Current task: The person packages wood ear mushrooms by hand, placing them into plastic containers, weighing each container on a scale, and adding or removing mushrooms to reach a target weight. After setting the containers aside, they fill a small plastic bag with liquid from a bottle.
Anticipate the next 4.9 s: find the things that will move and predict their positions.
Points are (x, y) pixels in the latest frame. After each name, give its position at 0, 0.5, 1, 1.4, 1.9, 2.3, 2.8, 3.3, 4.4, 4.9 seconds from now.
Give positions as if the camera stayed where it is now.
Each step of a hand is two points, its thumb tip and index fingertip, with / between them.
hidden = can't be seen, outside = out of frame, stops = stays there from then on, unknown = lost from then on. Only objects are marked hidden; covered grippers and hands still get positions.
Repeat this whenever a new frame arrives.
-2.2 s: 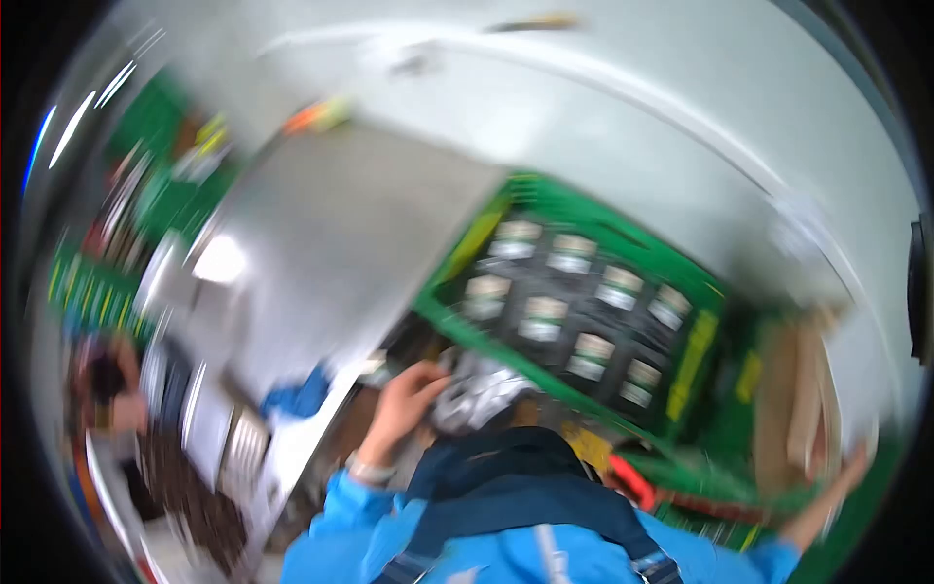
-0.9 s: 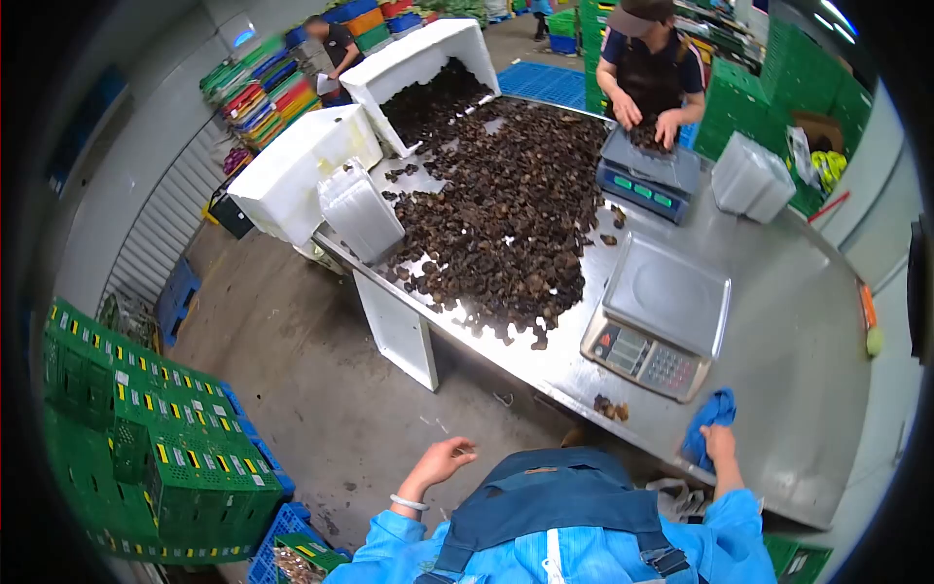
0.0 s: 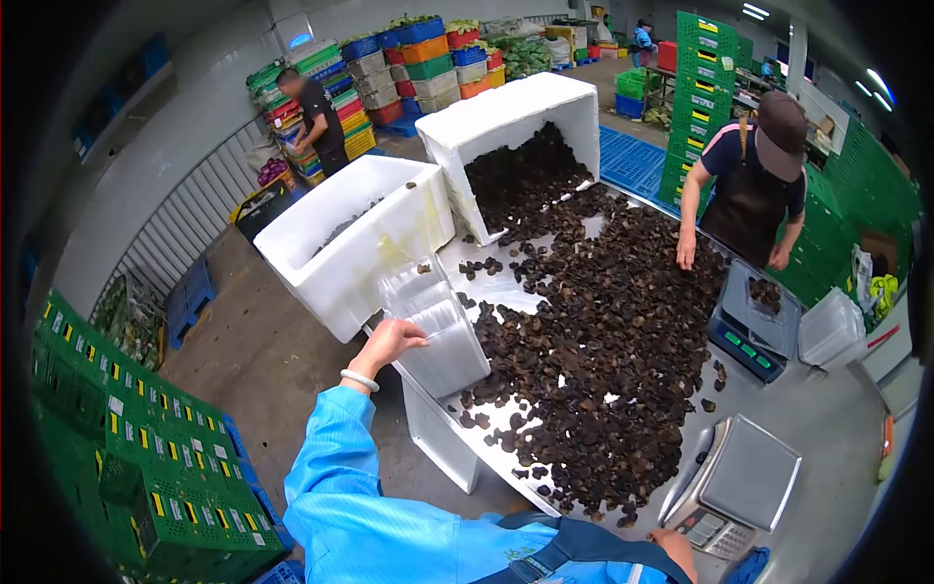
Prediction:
clear plastic clamshell container: hidden (453, 287) (669, 432) (752, 478) stops
handful of wood ear mushrooms: hidden hidden hidden hidden hidden hidden (595, 409) (601, 411) (768, 483) (756, 488)
left hand: (425, 343)/(422, 337) (443, 312)/(447, 307) (601, 428)/(608, 396) (583, 478)/(583, 446) (593, 335)/(587, 312) (598, 400)/(600, 387) (578, 423)/(595, 384) (590, 424)/(604, 396) (758, 476)/(776, 456) (727, 480)/(732, 464)
right hand: (644, 546)/(649, 542) (627, 517)/(635, 510) (686, 474)/(688, 466) (718, 488)/(732, 470) (629, 359)/(635, 334) (606, 413)/(604, 400) (605, 433)/(614, 395) (598, 423)/(614, 396) (766, 510)/(786, 490) (772, 522)/(779, 512)

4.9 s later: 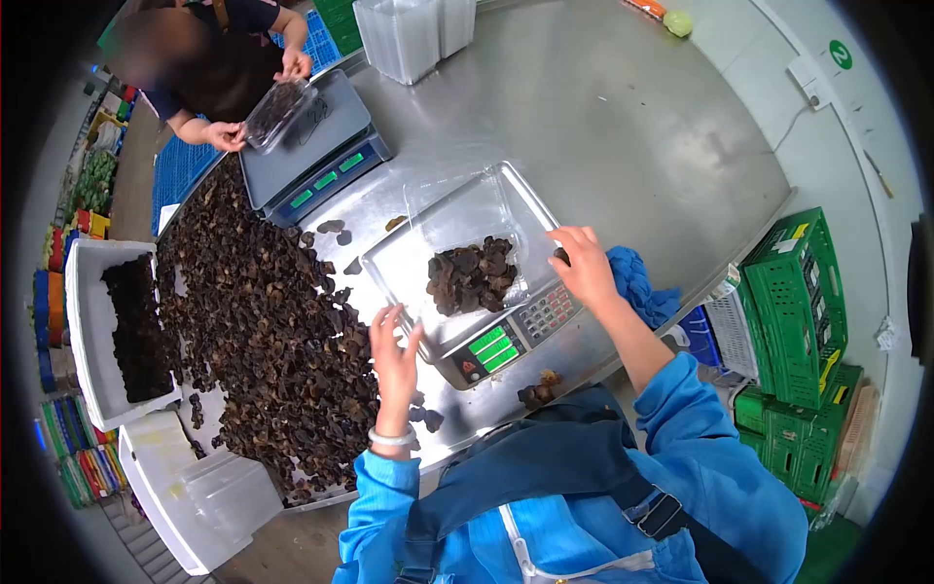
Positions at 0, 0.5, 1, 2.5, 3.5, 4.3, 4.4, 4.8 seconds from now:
clear plastic clamshell container: (464, 245) (476, 239) (474, 238) (476, 275) (706, 104) stops
clear plastic clamshell container: hidden hidden hidden hidden (199, 505) (438, 248) (485, 235) (493, 248)
handful of wood ear mushrooms: (471, 276) (477, 270) (478, 268) (471, 274) (706, 104) stops
left hand: (416, 330)/(402, 311) (333, 358)/(324, 346) (333, 345)/(327, 335) (434, 315)/(432, 313) (233, 519)/(229, 521) (234, 419)/(212, 426) (246, 420)/(229, 427) (342, 444)/(322, 427)
right hand: (553, 261)/(546, 244) (533, 262)/(525, 240) (550, 262)/(547, 241) (524, 298)/(524, 286) (412, 363)/(408, 356) (384, 343)/(376, 341) (436, 325)/(423, 312) (362, 438)/(332, 422)

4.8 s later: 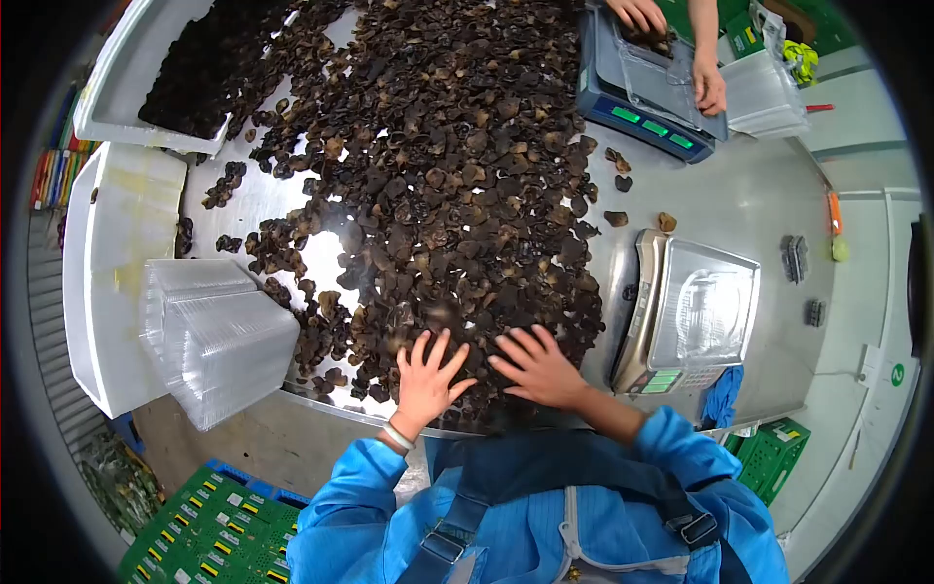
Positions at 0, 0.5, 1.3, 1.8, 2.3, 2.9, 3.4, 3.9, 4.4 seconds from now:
clear plastic clamshell container: (709, 308) (709, 308) (709, 308) (709, 308) (722, 313) (735, 310) (735, 310) (732, 309) (699, 317)
handful of wood ear mushrooms: hidden (421, 272) (484, 324) (723, 335) (722, 323) (712, 326) (712, 326) (712, 326) (704, 319)
left hand: (468, 376)/(457, 342) (428, 278)/(404, 247) (489, 348)/(493, 294) (710, 344)/(745, 317) (713, 320)/(731, 284) (638, 308)/(631, 294) (707, 334)/(703, 326) (744, 252)/(734, 250) (676, 313)/(673, 311)
right hand: (511, 387)/(495, 353) (443, 287)/(435, 246) (501, 333)/(499, 303) (715, 343)/(728, 319) (714, 378)/(730, 357) (741, 372)/(755, 355) (729, 350)/(740, 336) (734, 367)/(733, 357) (708, 366)/(712, 360)

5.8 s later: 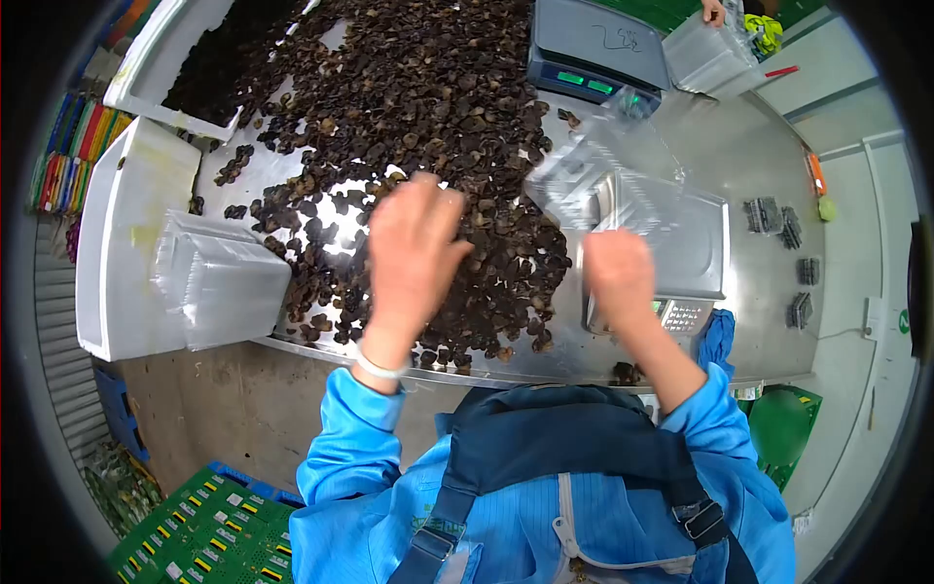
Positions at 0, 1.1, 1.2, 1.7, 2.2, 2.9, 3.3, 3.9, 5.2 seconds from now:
clear plastic clamshell container: (606, 172) (676, 239) (676, 239) (676, 239) (676, 239) (687, 242) (672, 219) stops
handful of wood ear mushrooms: hidden hidden hidden (454, 270) (582, 251) (664, 240) stops
handful of wood ear mushrooms: hidden hidden hidden hidden hidden hidden hidden (490, 288) (614, 199)
left hand: (456, 246)/(440, 200) (452, 263)/(444, 235) (452, 297)/(453, 271) (451, 285)/(454, 237) (587, 261)/(603, 222) (642, 258)/(653, 236) (481, 325)/(458, 274) (525, 301)/(517, 259) (665, 210)/(662, 193)
right hand: (594, 260)/(595, 258) (467, 275)/(459, 241) (478, 303)/(463, 277) (465, 287)/(462, 245) (604, 270)/(617, 231) (662, 287)/(667, 264) (615, 310)/(612, 283) (536, 301)/(534, 260) (667, 252)/(672, 249)

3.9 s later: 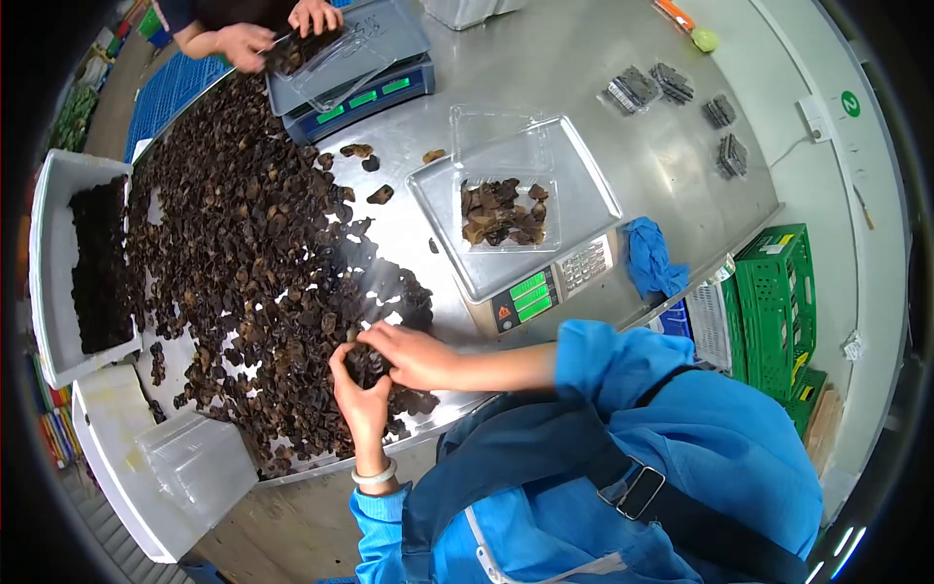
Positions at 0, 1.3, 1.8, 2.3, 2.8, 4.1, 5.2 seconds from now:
handful of wood ear mushrooms: (366, 364) (425, 207) (440, 206) (457, 208) (483, 215) stops
left hand: (383, 373)/(351, 344) (463, 195)/(451, 177) (480, 195)/(466, 179) (505, 202)/(490, 180) (495, 245)/(490, 203) (470, 296)/(466, 279) (417, 212)/(410, 202)
right hand: (393, 367)/(364, 337) (510, 223)/(515, 216) (520, 217)/(526, 210) (539, 213)/(537, 208) (579, 260)/(574, 251) (490, 302)/(486, 290) (523, 270)/(519, 255)

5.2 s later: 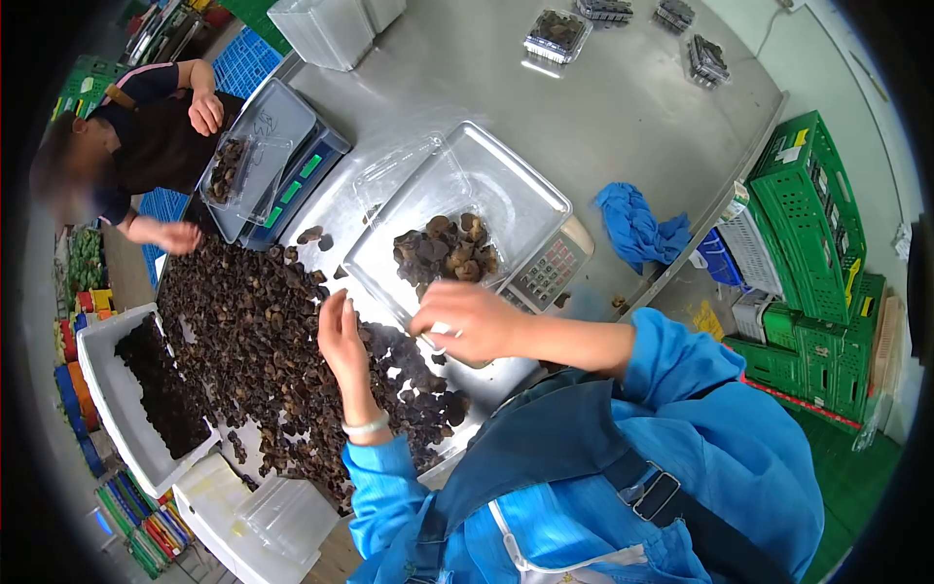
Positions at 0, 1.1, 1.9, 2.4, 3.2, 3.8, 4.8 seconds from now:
clear plastic clamshell container: (429, 219) (467, 252) (668, 48) stops
clear plastic clamshell container: hidden hidden (260, 541) (310, 334) (472, 194) stops
handful of wood ear mushrooms: (448, 250) (452, 262) (668, 48) stops
left hand: (345, 302)/(340, 291) (423, 314)/(415, 306) (300, 550)/(297, 556) (305, 492)/(286, 492) (337, 455)/(333, 453) (377, 446)/(344, 439) (252, 366)/(236, 365)
right hand: (434, 339)/(420, 330) (508, 279)/(507, 264) (418, 311)/(417, 304) (337, 429)/(327, 431) (358, 451)/(327, 439) (408, 420)/(388, 416) (267, 340)/(248, 323)

